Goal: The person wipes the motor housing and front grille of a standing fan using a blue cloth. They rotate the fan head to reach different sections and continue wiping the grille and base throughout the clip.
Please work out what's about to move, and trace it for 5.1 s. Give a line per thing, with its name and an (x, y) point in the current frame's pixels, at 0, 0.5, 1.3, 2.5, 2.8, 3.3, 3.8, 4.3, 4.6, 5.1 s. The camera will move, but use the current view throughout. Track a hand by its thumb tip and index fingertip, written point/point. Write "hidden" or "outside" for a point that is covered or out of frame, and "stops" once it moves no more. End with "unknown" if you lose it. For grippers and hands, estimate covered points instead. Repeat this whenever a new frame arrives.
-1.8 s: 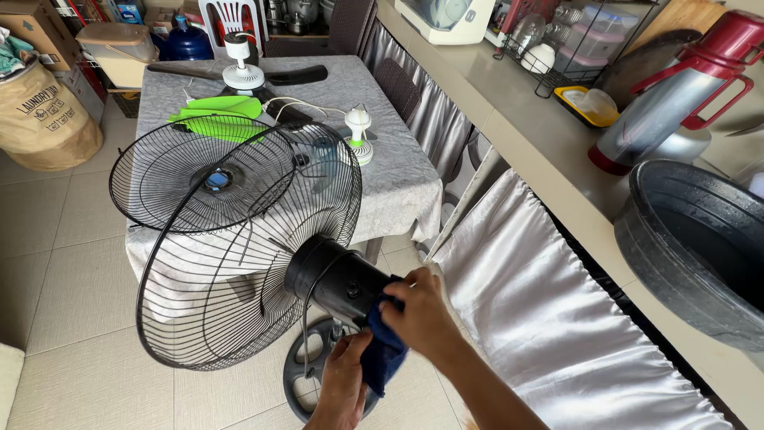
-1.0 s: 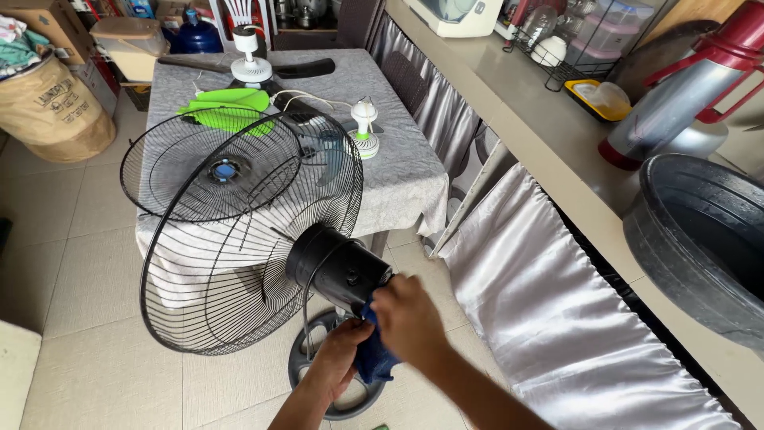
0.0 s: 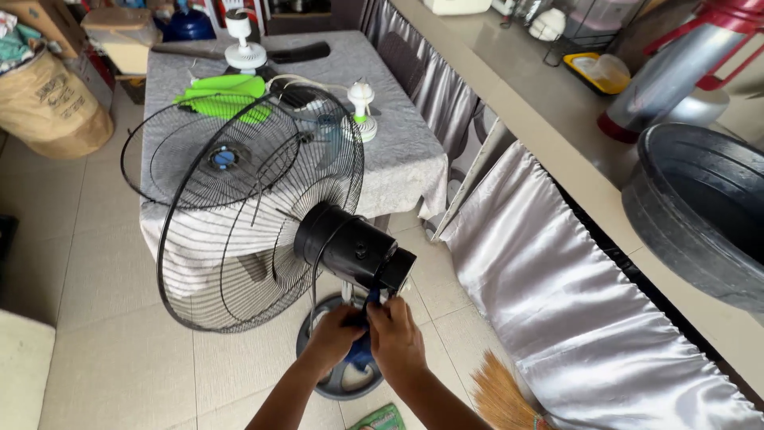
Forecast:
blue cloth: (362, 338) (350, 365) (358, 322) (332, 346) (352, 323) (335, 350) (466, 344) (408, 342) (420, 401) (436, 429)
black power adapter with cord: (398, 269) (398, 269) (398, 269) (398, 269) (398, 269) (398, 269) (394, 276) (435, 300) (431, 331) (365, 398)
left hand: (363, 328)/(364, 318) (322, 360)/(320, 331) (347, 274)/(343, 234) (347, 271)/(344, 236) (347, 271)/(343, 237) (348, 271)/(344, 237) (350, 283)/(356, 244) (354, 273)/(353, 232) (382, 348)/(374, 361) (319, 358)/(323, 358)
right hand: (369, 317)/(371, 305) (405, 334)/(383, 335) (365, 306)/(369, 293) (373, 307)/(369, 300) (368, 304)/(374, 288) (372, 316)/(376, 299) (377, 313)/(410, 253) (422, 328)/(434, 282) (414, 360)/(441, 320) (431, 409)/(435, 409)

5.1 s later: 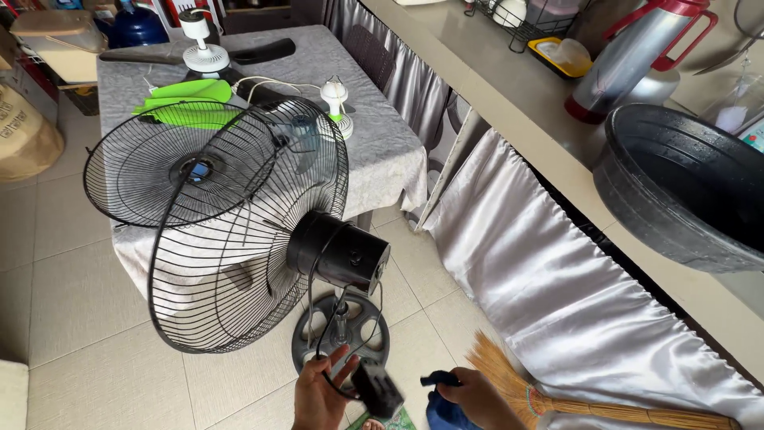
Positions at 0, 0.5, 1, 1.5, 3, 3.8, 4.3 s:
blue cloth: (446, 406) (384, 394) (365, 371) (411, 382) (353, 390) (333, 309) (418, 385)
black power adapter with cord: (377, 388) (387, 356) (371, 353) (354, 350) hidden (351, 423) (323, 374)
left hand: (328, 356)/(331, 355) (336, 337)/(348, 342) (342, 326)/(380, 334) (325, 329)/(358, 333) outside/(357, 414) outside/(315, 397) (328, 385)/(311, 358)
right hand: (440, 388)/(443, 388) (385, 357)/(387, 333) (377, 377)/(375, 350) (446, 361)/(433, 358) (353, 412)/(352, 399) (351, 292)/(353, 288) (419, 353)/(419, 342)

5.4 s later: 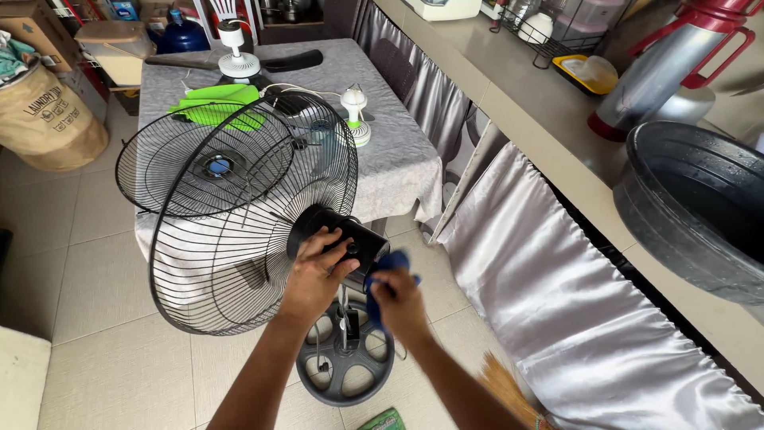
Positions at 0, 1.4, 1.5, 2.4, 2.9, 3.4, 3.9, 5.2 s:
blue cloth: (384, 281) (385, 303) (377, 313) (383, 326) (428, 349) (359, 350) (367, 330) (351, 360)
right hand: (376, 288)/(375, 280) (390, 260)/(390, 259) (387, 279)/(389, 273) (389, 281)/(382, 286) (423, 321)/(424, 322) (371, 303)/(368, 290) (373, 283)/(378, 263) (383, 312)/(374, 286)

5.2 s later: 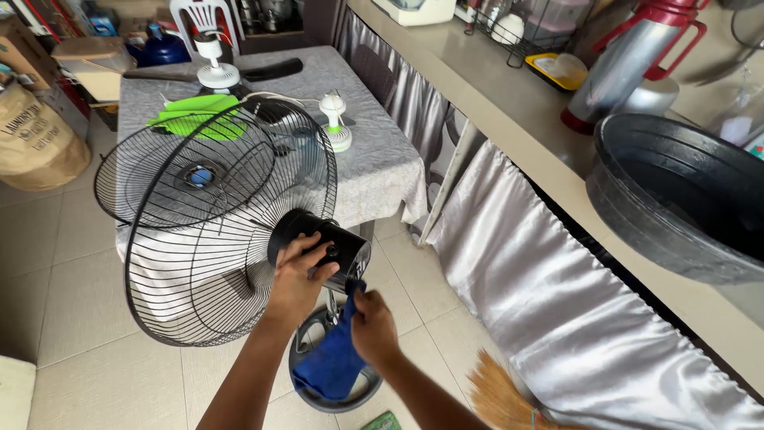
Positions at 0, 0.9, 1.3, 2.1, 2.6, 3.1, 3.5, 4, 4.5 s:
blue cloth: (332, 358) (342, 318) (334, 357) (357, 344) (365, 358) (349, 371) (361, 308) (361, 306) (359, 315)
left hand: (336, 267)/(329, 246) (335, 264)/(327, 243) (332, 265)/(326, 241) (323, 280)/(323, 239) stops
right hand: (363, 309)/(354, 284) (350, 294)/(349, 273) (348, 297)/(348, 272) (349, 294)/(349, 279) (352, 296)/(350, 281) (351, 310)/(355, 287) (371, 269)/(375, 250) (376, 268)/(367, 246) (367, 285)/(359, 276)

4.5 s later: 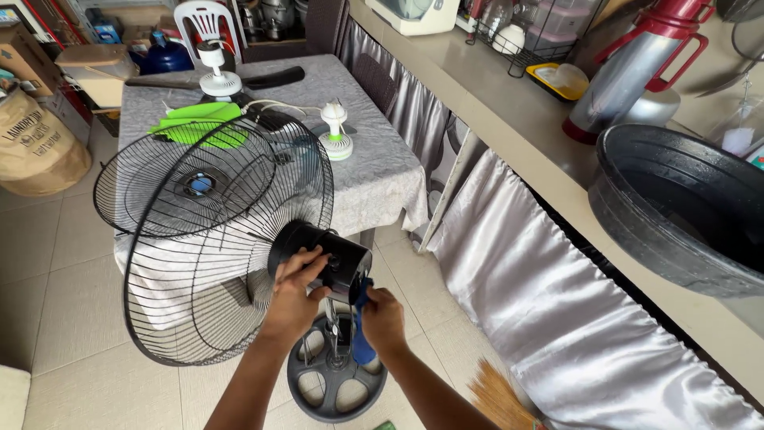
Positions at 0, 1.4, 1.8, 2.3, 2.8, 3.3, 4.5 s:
blue cloth: (362, 330) (397, 258) (358, 315) (341, 233) (365, 317) (297, 307) (346, 337)
left hand: (327, 291)/(329, 252) (303, 300)/(289, 296) (286, 256)/(280, 250) (274, 261)/(272, 255) (278, 264)/(272, 257) (274, 277)/(275, 266) (274, 299)/(290, 266)
right hand: (370, 298)/(361, 289) (357, 227)/(354, 219) (363, 245)/(347, 254) (299, 288)/(291, 287) (372, 261)/(344, 276) (324, 284)/(301, 267) (366, 297)/(355, 307)

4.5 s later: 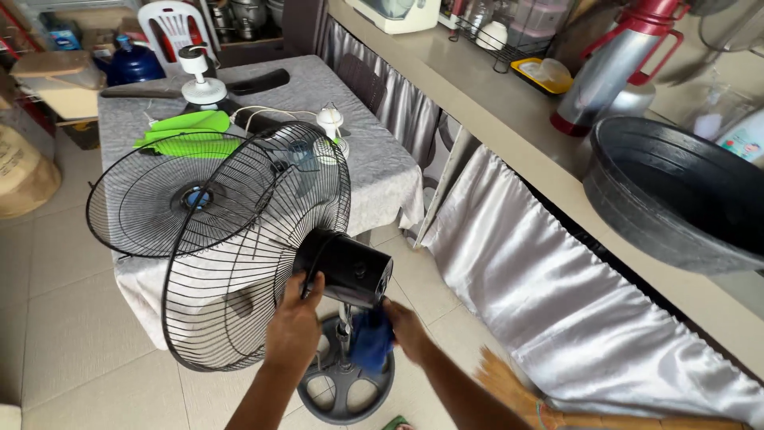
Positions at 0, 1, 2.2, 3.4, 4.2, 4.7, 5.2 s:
blue cloth: (371, 340) (391, 313) (370, 342) (397, 340) (374, 322) (364, 361) (420, 275)
left hand: (307, 310)/(319, 276) (373, 265)/(362, 264) stops
right hand: (388, 300)/(376, 311) (388, 301)/(393, 304) (381, 316)/(372, 309) (393, 312)/(381, 303) (376, 339)/(374, 306) (366, 338)/(377, 304) (394, 308)/(395, 282)

